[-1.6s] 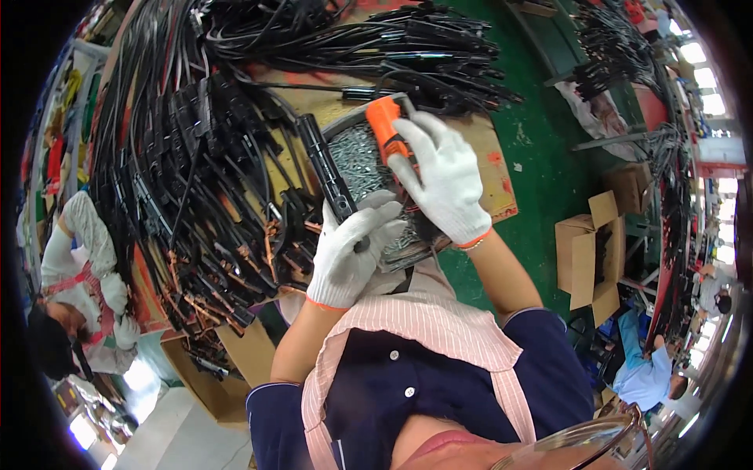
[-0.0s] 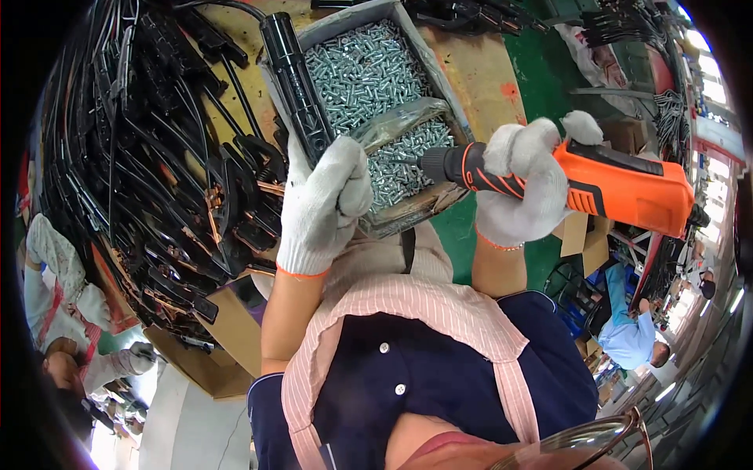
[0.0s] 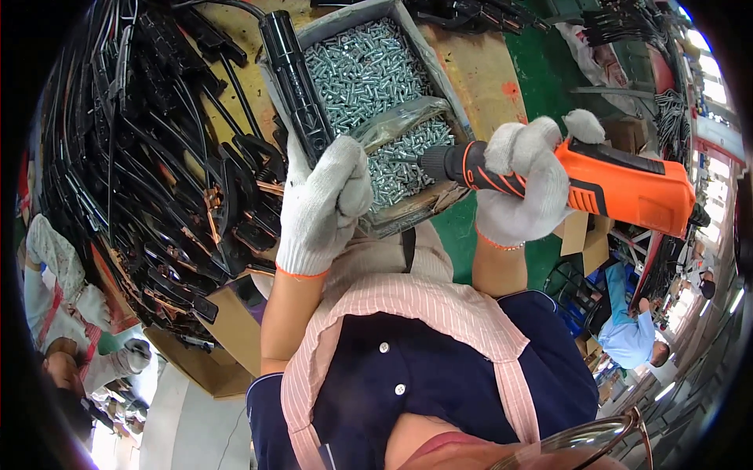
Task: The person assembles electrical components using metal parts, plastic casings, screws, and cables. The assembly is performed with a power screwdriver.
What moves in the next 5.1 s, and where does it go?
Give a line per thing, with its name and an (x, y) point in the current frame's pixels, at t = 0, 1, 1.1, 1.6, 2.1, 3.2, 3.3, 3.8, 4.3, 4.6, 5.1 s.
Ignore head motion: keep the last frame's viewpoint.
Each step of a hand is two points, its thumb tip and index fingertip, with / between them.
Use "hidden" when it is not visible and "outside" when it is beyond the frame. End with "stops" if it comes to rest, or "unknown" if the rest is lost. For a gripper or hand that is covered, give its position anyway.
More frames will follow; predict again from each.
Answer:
orange power screwdriver: (565, 177) (570, 161) (576, 164) (575, 156) (542, 122) (585, 165) (580, 168) (575, 147) outside outside (565, 31)
black electrode holder with cable: (300, 93) (326, 88) (326, 88) (328, 87) (327, 90) (331, 86) (330, 86) (333, 91) (317, 100) (318, 96) (325, 88)
left hand: (352, 145)/(338, 126) (318, 108)/(369, 113) (298, 112)/(368, 117) (296, 113)/(352, 99) (290, 122)/(343, 96) (293, 120)/(347, 105) (293, 120)/(346, 104) (318, 126)/(337, 108) (375, 148)/(343, 119) (378, 147)/(343, 118) (387, 131)/(356, 113)
right hand: (536, 157)/(583, 116) (603, 137)/(614, 124) (610, 140)/(617, 126) (605, 131)/(614, 121) (589, 95)/(586, 81) (592, 129)/(640, 86) (581, 128)/(638, 85) (575, 139)/(656, 78) outside outside (595, 13)/(606, 7)

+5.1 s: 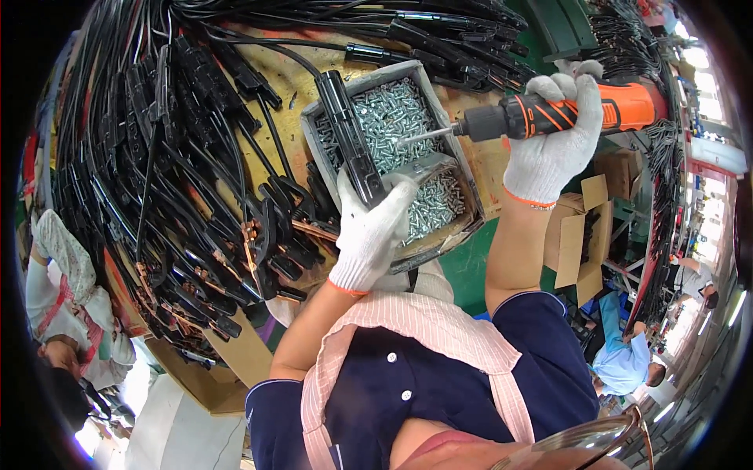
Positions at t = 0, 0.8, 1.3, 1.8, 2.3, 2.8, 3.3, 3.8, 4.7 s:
orange power screwdriver: (558, 113) (545, 145) (553, 166) (546, 157) (618, 215) (529, 170) (388, 136) stops
black electrode holder with cable: (352, 139) (356, 135) (360, 135) (356, 132) (391, 89) (400, 36) stops
left hand: (405, 183)/(378, 164) (409, 181)/(382, 159) (412, 184)/(359, 157) (406, 183)/(361, 156) (465, 126)/(436, 119) (471, 102)/(432, 51) (299, 248)/(279, 219) (338, 221)/(327, 202) (275, 174)/(305, 153)
right hand: (588, 85)/(598, 74) (571, 115)/(582, 104) (537, 145)/(587, 87) (495, 126)/(543, 74) (636, 203)/(648, 181) (506, 178)/(571, 128) (310, 119)/(299, 55) (259, 94)/(262, 55) (233, 73)/(252, 56)

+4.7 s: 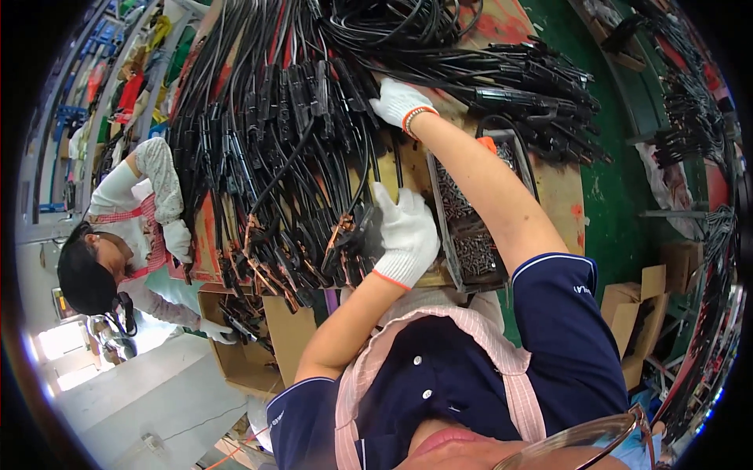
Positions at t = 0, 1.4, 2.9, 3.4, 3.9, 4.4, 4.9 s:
orange power screwdriver: (489, 153) (489, 153) (489, 153) (506, 202) (604, 248) (585, 256) (584, 252)
black electrode holder with cable: (376, 100) (353, 171) (444, 171) (440, 173) (451, 166) stops
left hand: (389, 192)/(416, 183) (326, 182)/(319, 153) (469, 216)/(464, 188) (462, 227)/(455, 199) (477, 210)/(461, 190) (475, 213)/(453, 188) (480, 209)/(454, 184)
right hand: (371, 102)/(387, 94) (323, 91)/(328, 101) (499, 178)/(513, 140) (495, 207)/(504, 173) (633, 239)/(651, 209) (584, 244)/(646, 228) (586, 238)/(639, 222)

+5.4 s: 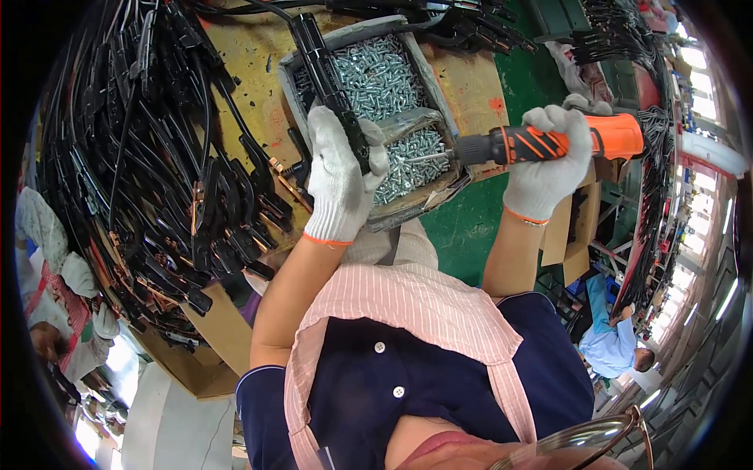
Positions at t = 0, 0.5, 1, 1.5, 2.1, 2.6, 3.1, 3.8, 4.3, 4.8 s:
orange power screwdriver: (548, 141) (534, 126) (543, 143) (524, 144) (541, 39) outside (533, 25) (533, 81) (538, 86) (546, 96)
black electrode holder with cable: (331, 88) (330, 92) (333, 89) (338, 93) (319, 98) (323, 104) (327, 96) (330, 87) stops
left hand: (316, 109)/(363, 124) (296, 113)/(350, 115) (302, 112)/(346, 106) (308, 115)/(341, 106) (360, 133)/(353, 135) (369, 146)/(344, 129) (376, 136)/(351, 124) (384, 130)/(342, 109) (382, 132)/(343, 108) (383, 130)/(330, 109)
right hand: (582, 122)/(607, 114) (578, 103)/(593, 96) (580, 130)/(605, 101) (512, 126)/(658, 60) (536, 17)/(618, 8) outside (555, 3)/outside (557, 61)/(604, 35) (566, 63)/(593, 39) (561, 81)/(653, 49)

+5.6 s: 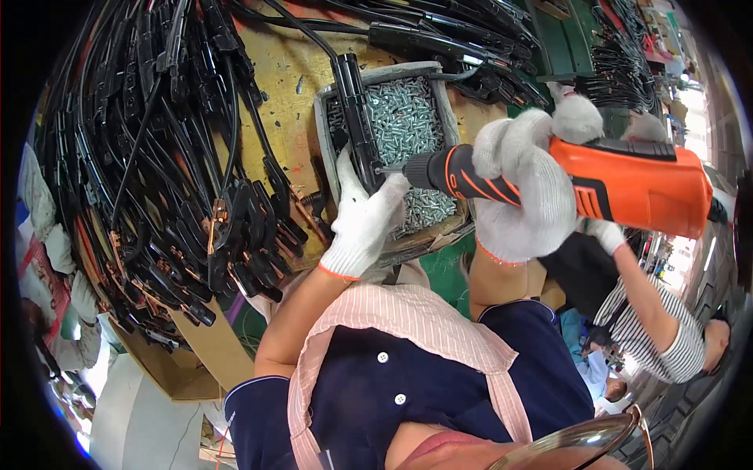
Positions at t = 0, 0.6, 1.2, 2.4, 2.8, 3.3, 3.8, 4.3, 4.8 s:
orange power screwdriver: (559, 182) (601, 262) (428, 146) (402, 113) stops
black electrode holder with cable: (359, 122) (416, 51) (428, 43) stops
black electrode holder with cable: (238, 66) (238, 66) (238, 66) (258, 120) (252, 117) (227, 103) (229, 99) (244, 117) (275, 107)
left hand: (403, 174)/(348, 146) (492, 101)/(452, 74) (328, 196)/(309, 148) (235, 184)/(225, 135) (217, 173)/(196, 122) (179, 173)/(179, 131) (191, 170)/(191, 134) (198, 132)/(178, 94) (273, 133)/(232, 92)
right hand: (505, 159)/(614, 104) (625, 265)/(642, 243) (414, 150)/(447, 94) (234, 141)/(230, 131) (194, 32)/(201, 48) (189, 14)/(193, 26) (202, 11)/(203, 20) (217, 17)/(221, 22) outside/(248, 3)

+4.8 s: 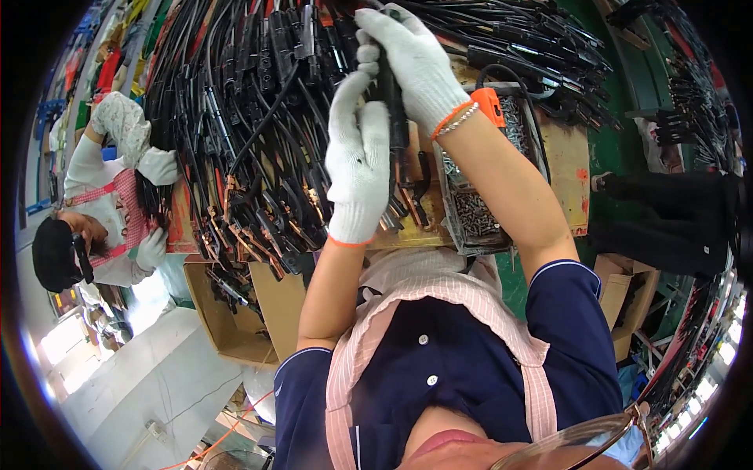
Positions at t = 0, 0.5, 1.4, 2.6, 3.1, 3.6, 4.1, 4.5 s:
orange power screwdriver: (491, 117) (489, 138) (602, 228) (612, 232) (596, 202) (588, 203) (588, 180) (560, 109)
black electrode holder with cable: (391, 100) (439, 110) (433, 126) (435, 135) (430, 136) (424, 131) (422, 129) (411, 130)
left hand: (388, 118)/(358, 84) (467, 154)/(461, 127) (447, 156)/(446, 169) (417, 147)/(449, 166) (407, 147)/(458, 173) (414, 153)/(450, 169) (415, 160)/(443, 169) (445, 176)/(434, 173)
right hand: (367, 15)/(367, 20) (484, 155)/(505, 111) (601, 211)/(655, 195) (650, 232)/(695, 213) (624, 196)/(648, 153) (578, 171)/(604, 115) (598, 178)/(660, 122) (518, 93)/(547, 68)

